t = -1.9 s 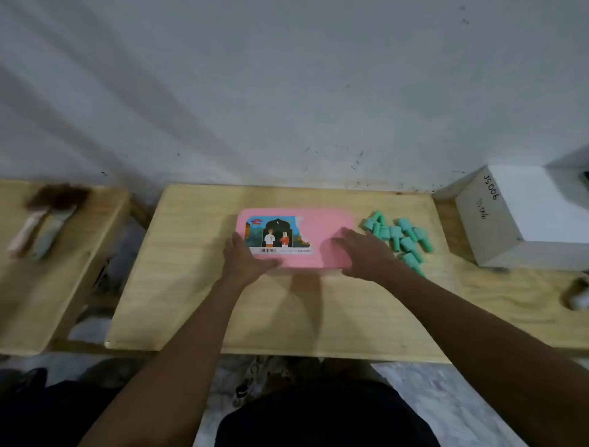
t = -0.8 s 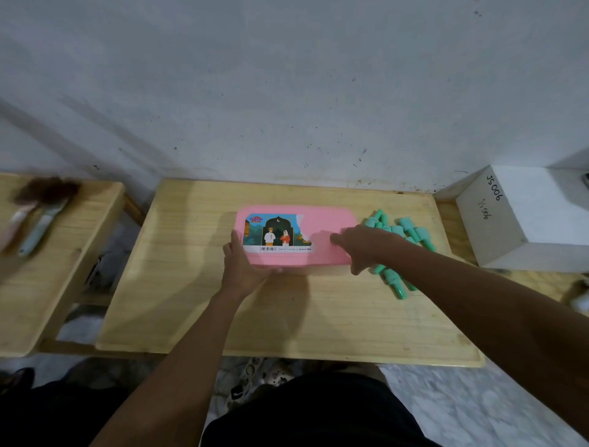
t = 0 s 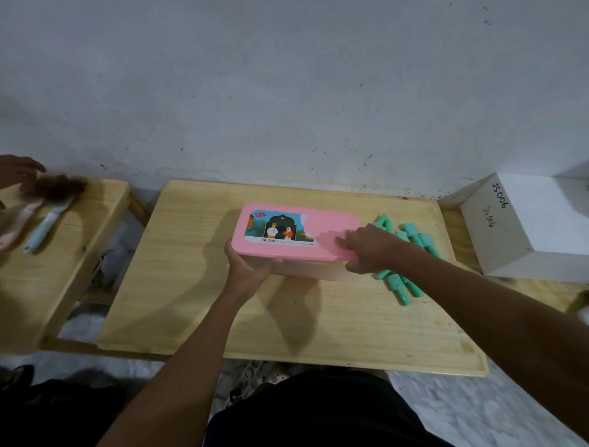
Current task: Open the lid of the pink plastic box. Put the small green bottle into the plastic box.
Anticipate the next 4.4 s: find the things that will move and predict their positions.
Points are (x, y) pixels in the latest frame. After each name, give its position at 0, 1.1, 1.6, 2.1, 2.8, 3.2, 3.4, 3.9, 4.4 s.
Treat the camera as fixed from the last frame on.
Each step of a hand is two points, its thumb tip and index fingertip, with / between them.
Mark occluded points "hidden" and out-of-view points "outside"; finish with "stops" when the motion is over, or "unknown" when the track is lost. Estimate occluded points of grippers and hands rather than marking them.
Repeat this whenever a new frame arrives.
pink plastic lid: (296, 233) (297, 239) (294, 205) (286, 178) (200, 219) (200, 253) stops
left hand: (283, 260)/(239, 236) (286, 268)/(242, 247) (282, 268)/(237, 251) (235, 244)/(239, 249) (155, 230)/(166, 230) (161, 259)/(160, 257) (204, 246)/(191, 244) (237, 245)/(241, 259) (239, 244)/(240, 260)
right hand: (344, 259)/(342, 244) (342, 266)/(335, 243) (348, 197)/(336, 195) (335, 166)/(329, 163) (254, 236)/(261, 231) (267, 266)/(252, 264) (269, 267)/(255, 265) (288, 271)/(287, 269) (283, 251)/(280, 246)

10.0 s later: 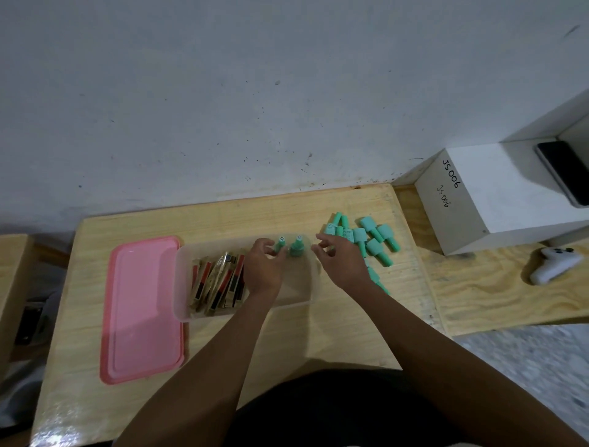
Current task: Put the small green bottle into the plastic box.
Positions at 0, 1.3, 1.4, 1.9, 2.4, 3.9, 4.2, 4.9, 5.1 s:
small green bottle: hidden (376, 278) (373, 268) (295, 257) (279, 264) (282, 253) stops
small green bottle: hidden (390, 263) (392, 256) (329, 253) (301, 252) stops
left hand: (286, 245)/(274, 243) (377, 284)/(373, 276) (377, 274)/(371, 276) (294, 257)/(295, 253) (282, 267)/(285, 265) (284, 253)/(282, 243) (285, 253)/(281, 242) (364, 274)/(352, 260) (358, 276)/(346, 267)
right hand: (314, 245)/(318, 232) (404, 257)/(404, 260) (405, 248)/(402, 255) (338, 243)/(342, 246) (298, 245)/(308, 247) (303, 247)/(306, 242) (308, 250)/(313, 239) (383, 264)/(389, 253) (381, 262)/(385, 255)

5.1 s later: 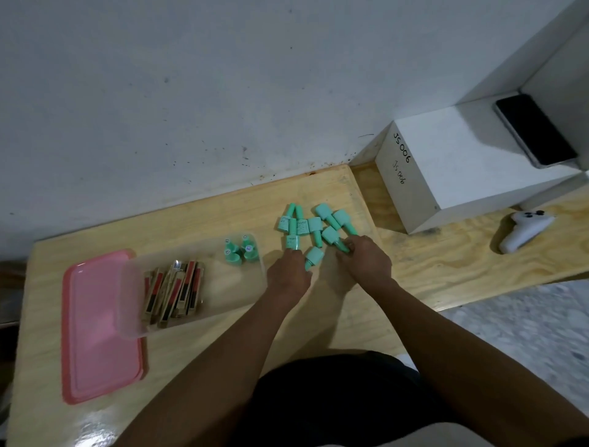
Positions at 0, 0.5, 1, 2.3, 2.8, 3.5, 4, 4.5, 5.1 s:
small green bottle: (313, 257) (311, 253) (263, 256) (232, 264) (235, 260) (240, 251) (234, 263) stops
small green bottle: (334, 239) (336, 238) (310, 234) (246, 261) stops
small green bottle: (326, 215) (326, 215) (326, 215) (326, 215) (326, 215) (326, 215) (326, 215) (337, 221) (325, 198)
small green bottle: (344, 221) (344, 221) (344, 221) (344, 221) (344, 221) (344, 221) (344, 220) (350, 218) (355, 200)
left hand: (312, 268)/(301, 259) (305, 252)/(300, 255) (264, 250)/(255, 248) (236, 264)/(230, 266) (236, 265)/(231, 257) (246, 250)/(236, 247) (326, 230)/(330, 211) (327, 216)/(339, 206) (329, 204)/(328, 196)
right hand: (336, 250)/(343, 241) (347, 237)/(353, 235) (306, 235)/(310, 240) (250, 263)/(254, 255) (250, 262)/(253, 252) (331, 244)/(332, 238) (354, 231)/(358, 221) (356, 224)/(359, 216) (371, 195)/(369, 199)

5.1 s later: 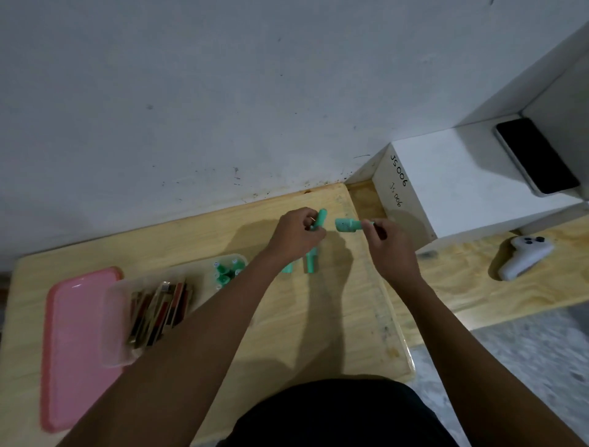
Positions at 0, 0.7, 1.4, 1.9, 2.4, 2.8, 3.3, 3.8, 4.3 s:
small green bottle: (318, 221) (207, 280) (222, 305) (223, 300) stops
small green bottle: (349, 225) (234, 304) (234, 302) (235, 300) (235, 299) (239, 299) hidden hidden hidden
small green bottle: (266, 271) (266, 271) (266, 271) (266, 271) (266, 271) (266, 271) (280, 258) (287, 243) hidden
small green bottle: (312, 260) (312, 260) (312, 260) (312, 260) (312, 260) (312, 260) (312, 260) (313, 251) (328, 250)
left hand: (322, 229)/(321, 219) (203, 283)/(203, 279) (225, 311)/(225, 297) (224, 306)/(223, 291) (223, 303)/(222, 287) (223, 305)/(218, 292) (284, 259)/(282, 253) (290, 246)/(279, 250) (292, 254)/(288, 255)
right hand: (365, 221)/(363, 223) (241, 290)/(254, 292) (238, 301)/(246, 293) (239, 295)/(242, 284) (240, 295)/(243, 284) (283, 279)/(287, 268) (313, 265)/(321, 264) (310, 263)/(321, 257) (334, 248)/(336, 247)

